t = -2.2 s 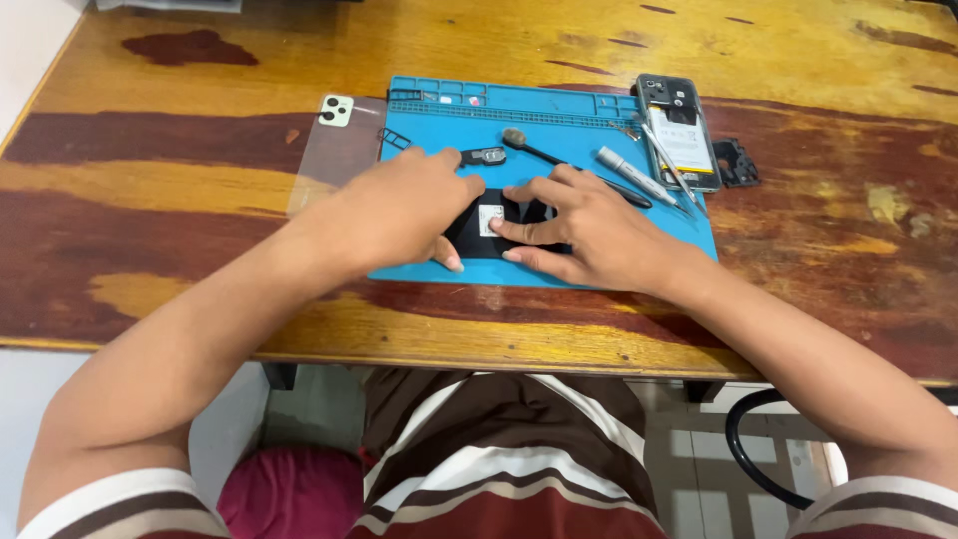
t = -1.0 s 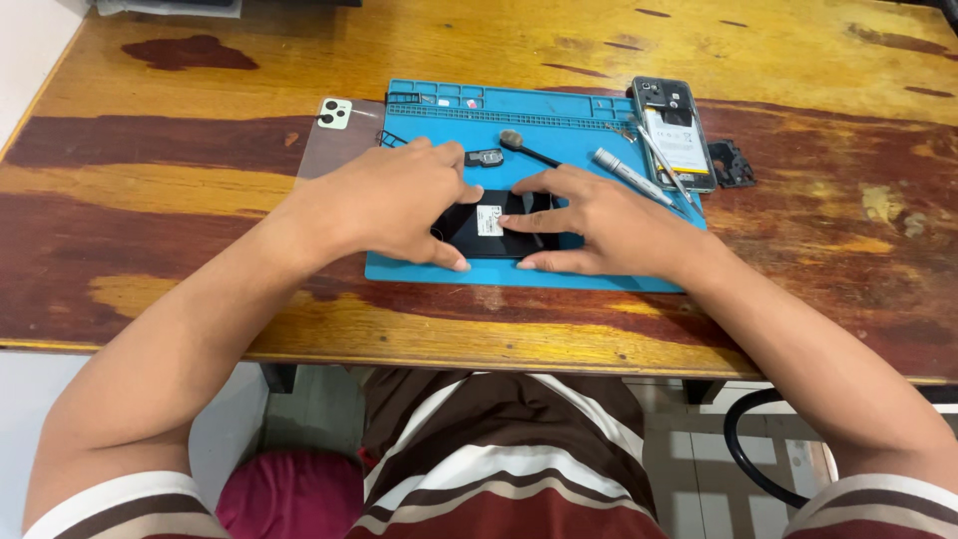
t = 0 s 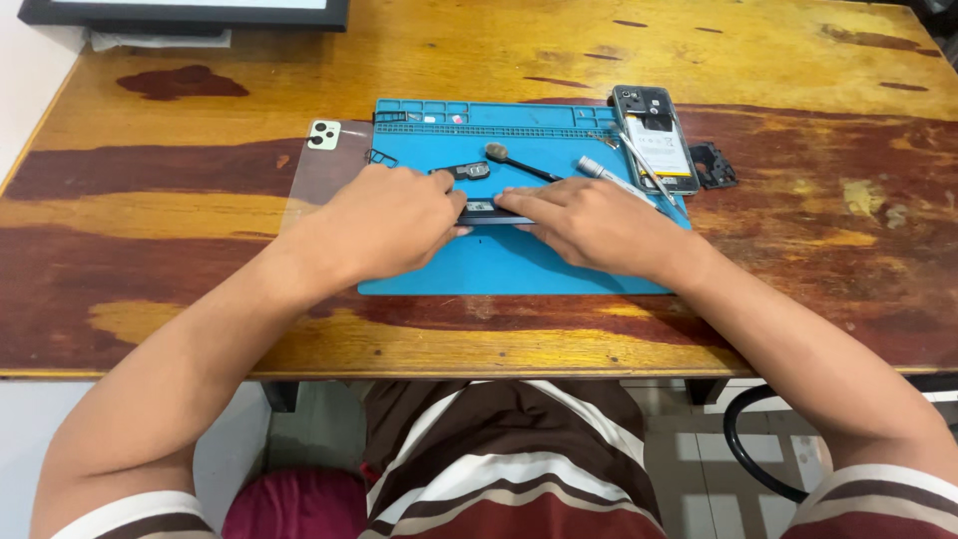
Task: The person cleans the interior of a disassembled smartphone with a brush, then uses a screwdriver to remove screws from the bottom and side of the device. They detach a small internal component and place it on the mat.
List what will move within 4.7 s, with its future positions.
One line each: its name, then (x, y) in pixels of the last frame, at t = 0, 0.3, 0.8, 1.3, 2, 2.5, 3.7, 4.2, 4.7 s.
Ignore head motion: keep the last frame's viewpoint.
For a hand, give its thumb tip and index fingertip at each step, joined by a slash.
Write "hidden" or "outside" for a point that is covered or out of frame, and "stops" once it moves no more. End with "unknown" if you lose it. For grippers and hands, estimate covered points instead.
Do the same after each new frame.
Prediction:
black smartphone: (476, 216) (481, 218) (482, 220) (492, 208) (496, 198) (501, 190) (520, 196) (528, 197) (512, 200)
dark gray phone back cover: (479, 208) (483, 210) (485, 209) (495, 199) (501, 194) (506, 185) (525, 187) (532, 188) (514, 189)
left hand: (465, 233)/(444, 212) (462, 233)/(459, 190) (470, 253)/(476, 173) (465, 223)/(486, 147) (476, 224)/(479, 131) (454, 207)/(475, 130) (478, 187)/(467, 191) (460, 188)/(528, 208) (465, 209)/(509, 189)
right hand: (533, 234)/(504, 199) (535, 239)/(503, 205) (552, 226)/(505, 198) (540, 218)/(505, 158) (521, 216)/(540, 154) (541, 224)/(557, 153) (565, 247)/(558, 180) (553, 236)/(536, 160) (552, 229)/(517, 162)

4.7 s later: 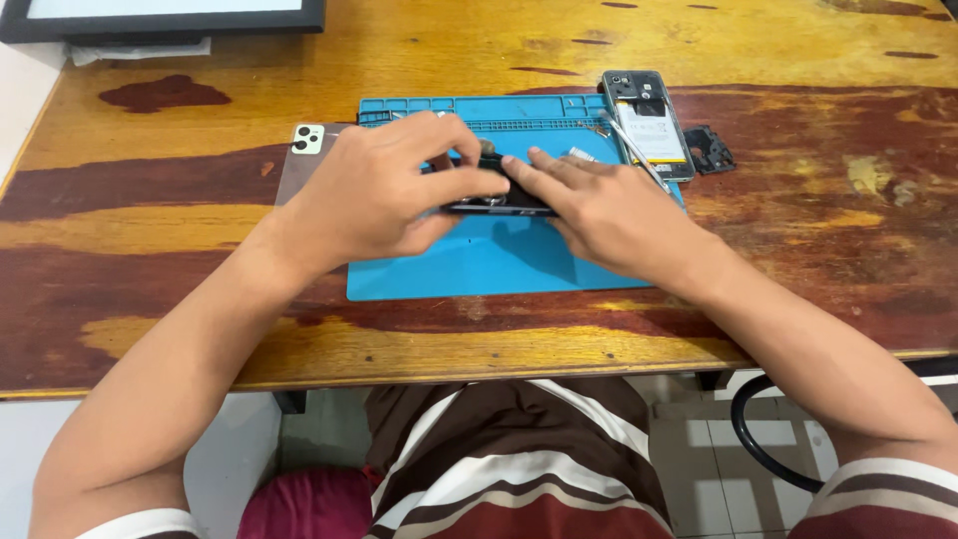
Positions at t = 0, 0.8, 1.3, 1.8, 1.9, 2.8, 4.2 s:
black smartphone: (506, 195) (488, 199) (511, 142) (486, 152) (479, 144) (472, 155) (427, 162)
dark gray phone back cover: (507, 183) (480, 198) (479, 177) (477, 149) (471, 143) (613, 91) (598, 114)
black cleaning brush: (488, 147) (488, 147) (488, 147) (488, 147) (488, 147) (488, 147) (549, 108)
left hand: (457, 206)/(500, 184) (439, 216)/(477, 148) (483, 175)/(452, 56) (510, 206)/(492, 133) (507, 205)/(493, 128) (468, 142)/(478, 129) (365, 59)/(494, 98)
right hand: (549, 222)/(510, 155) (534, 207)/(512, 158) (536, 187)/(532, 180) (499, 225)/(495, 144) (504, 224)/(499, 148) (645, 76)/(654, 65) (574, 124)/(581, 127)

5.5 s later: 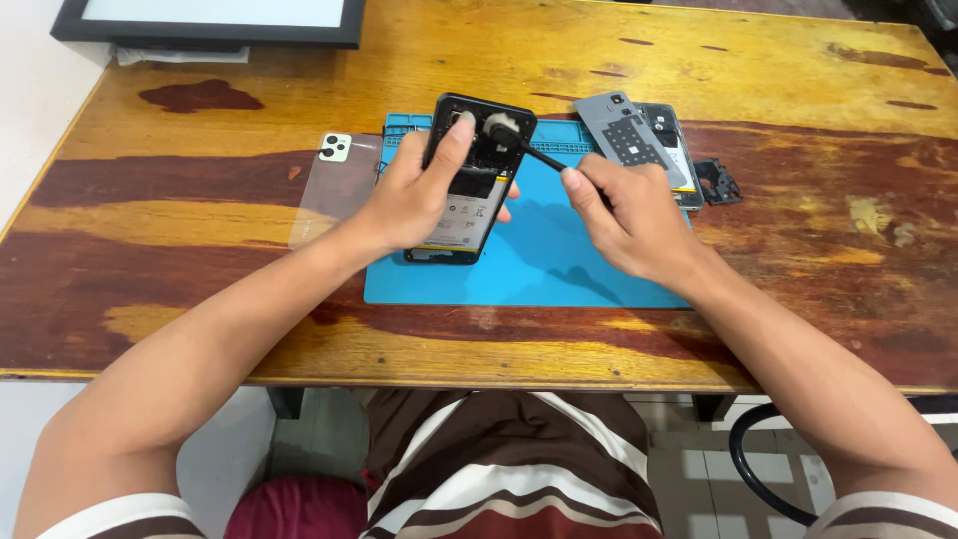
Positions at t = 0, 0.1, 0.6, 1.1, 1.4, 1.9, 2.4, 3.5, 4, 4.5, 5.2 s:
black smartphone: (469, 181) (471, 182) (497, 201) (464, 175) (456, 167) (445, 162) (460, 178) (466, 187) (467, 188) (466, 190) (474, 205)
black cleaning brush: (554, 162) (558, 155) (552, 178) (571, 139) (551, 154) (525, 221) (492, 266) (506, 248) (502, 256) (501, 246) (541, 181)
left hand: (463, 123)/(504, 168) (471, 128)/(509, 169) (507, 181)/(516, 191) (478, 134)/(500, 163) (404, 82)/(500, 133) (402, 79)/(493, 132) (408, 100)/(500, 143) (425, 96)/(526, 157) (422, 104)/(525, 162) (401, 98)/(526, 161) (427, 115)/(536, 174)
right hand: (568, 176)/(587, 206) (575, 170)/(585, 199) (564, 189)/(592, 215) (582, 152)/(605, 188) (560, 165)/(592, 200) (537, 229)/(575, 239) (494, 278)/(533, 277) (499, 258)/(520, 253) (501, 268)/(538, 263) (521, 252)/(539, 243) (553, 191)/(582, 174)

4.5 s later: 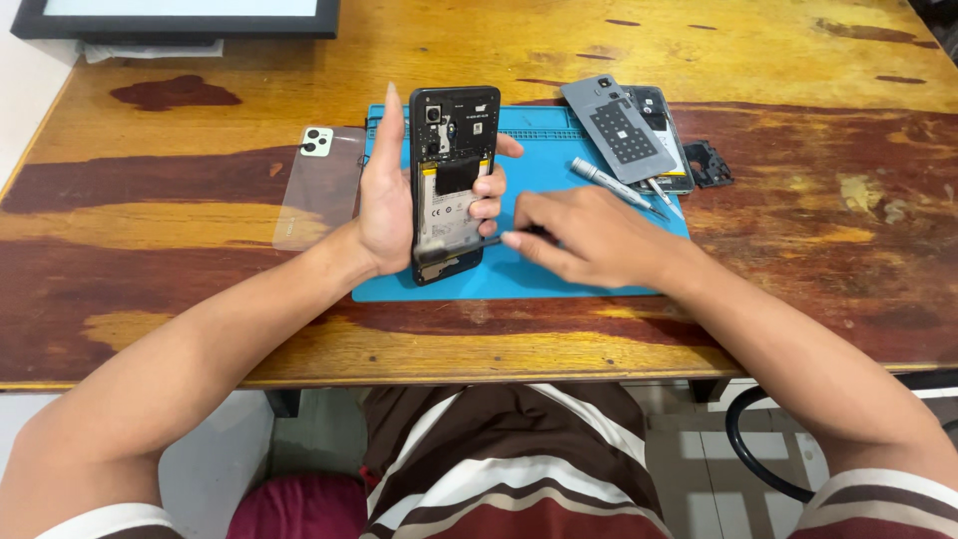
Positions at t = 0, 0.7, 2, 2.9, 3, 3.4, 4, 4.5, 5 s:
black smartphone: (452, 184) (461, 199) (464, 202) (471, 222) (471, 221) (452, 199) stops
black cleaning brush: (491, 241) (530, 173) (549, 143) (537, 182) (543, 176) (551, 137) (555, 144) (563, 137) (568, 134)
left hand: (380, 89)/(514, 152) (408, 107)/(524, 165) (411, 115)/(527, 180) (438, 145)/(535, 199) (437, 149)/(538, 204) (390, 105)/(511, 171) (391, 122)/(523, 175) (393, 117)/(517, 173) (393, 114)/(513, 172)
right hand: (511, 246)/(530, 236) (542, 182)/(572, 164) (565, 145)/(588, 158) (544, 188)/(574, 185) (553, 175)/(584, 177) (562, 140)/(584, 168) (564, 146)/(583, 166) (572, 139)/(593, 154) (577, 135)/(595, 153)

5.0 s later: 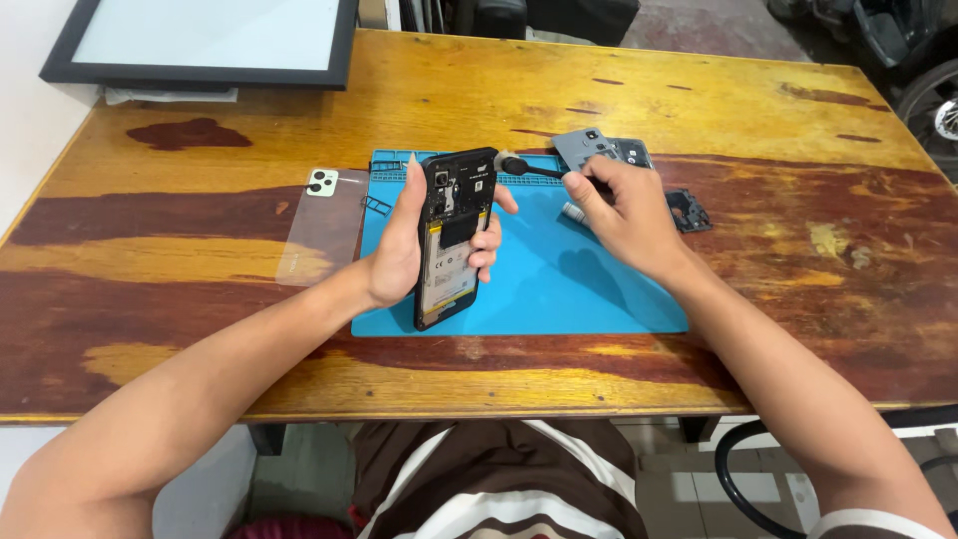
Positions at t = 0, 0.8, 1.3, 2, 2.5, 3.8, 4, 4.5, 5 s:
black cleaning brush: (557, 175) (543, 202) (541, 210) (481, 295) (473, 298) (487, 261) (496, 276) (482, 296) (485, 292)
left hand: (400, 156)/(507, 209) (396, 144)/(505, 190) (391, 141)/(494, 175) (394, 133)/(501, 198) (434, 161)/(485, 198) (397, 165)/(508, 216) (394, 156)/(510, 213) (396, 155)/(506, 211) (397, 152)/(502, 214)
right hand: (565, 177)/(581, 193) (557, 207)/(578, 225) (555, 212)/(577, 224) (498, 304)/(530, 292) (491, 306)/(519, 294) (502, 273)/(536, 254) (498, 296)/(529, 274) (494, 307)/(535, 283) (496, 302)/(542, 277)

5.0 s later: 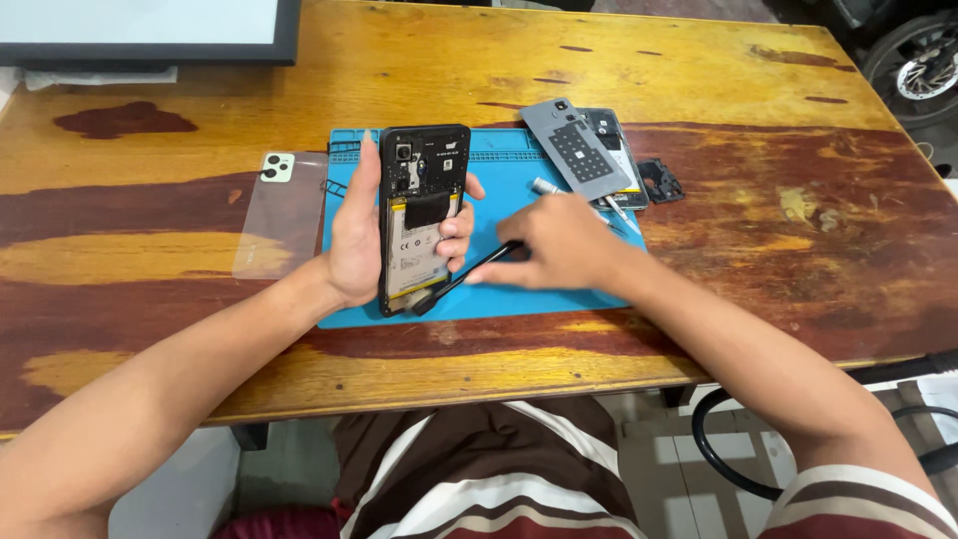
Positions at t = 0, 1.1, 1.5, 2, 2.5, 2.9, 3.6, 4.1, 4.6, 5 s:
black cleaning brush: (464, 277) (482, 270) (491, 241) (513, 187) (509, 179) (503, 181) (485, 197) (513, 160) (505, 163) (477, 196)
left hand: (355, 130)/(476, 194) (446, 243)/(491, 207) (406, 220)/(472, 172) (403, 220)/(459, 170) (425, 234)/(486, 188) (434, 235)/(491, 189) (438, 237)/(490, 193) (437, 231)/(488, 188) (442, 234)/(492, 188) (444, 236)/(490, 193)
right hand: (476, 288)/(523, 258) (494, 286)/(538, 245) (506, 247)/(555, 218) (523, 198)/(572, 193) (519, 181)/(565, 191) (515, 182)/(559, 191) (495, 204)/(543, 206) (524, 166)/(564, 184) (516, 168)/(565, 187) (491, 204)/(544, 216)

